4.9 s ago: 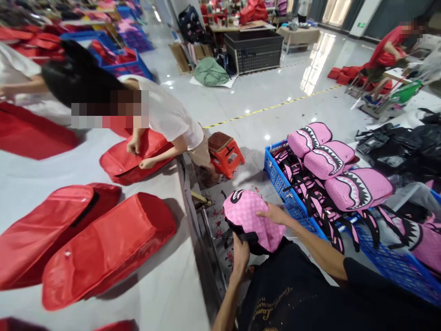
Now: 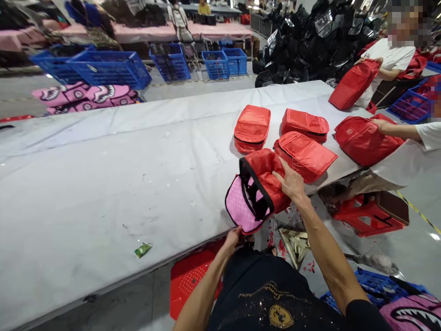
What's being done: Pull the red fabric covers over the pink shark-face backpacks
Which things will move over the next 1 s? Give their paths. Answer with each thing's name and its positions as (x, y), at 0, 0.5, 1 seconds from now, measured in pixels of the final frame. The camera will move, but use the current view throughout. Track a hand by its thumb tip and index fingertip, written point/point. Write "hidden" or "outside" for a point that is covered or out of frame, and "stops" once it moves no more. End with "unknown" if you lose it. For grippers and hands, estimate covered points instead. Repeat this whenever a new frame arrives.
pink shark backpack with red lining: (258, 190) (249, 187) (310, 243)
right hand: (274, 171)/(279, 158) (259, 186)/(256, 173) (352, 262)/(349, 251)

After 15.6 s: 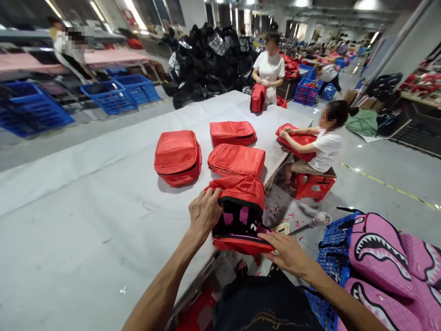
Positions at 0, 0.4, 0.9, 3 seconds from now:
pink shark backpack with red lining: (238, 214) (220, 216) (228, 234) (306, 235)
left hand: (219, 197)/(220, 193) (192, 204)/(195, 200) (203, 209)/(208, 197) (312, 206)/(302, 212)
right hand: (266, 251)/(260, 242) (248, 233)/(237, 229) (244, 266)/(234, 263) unknown

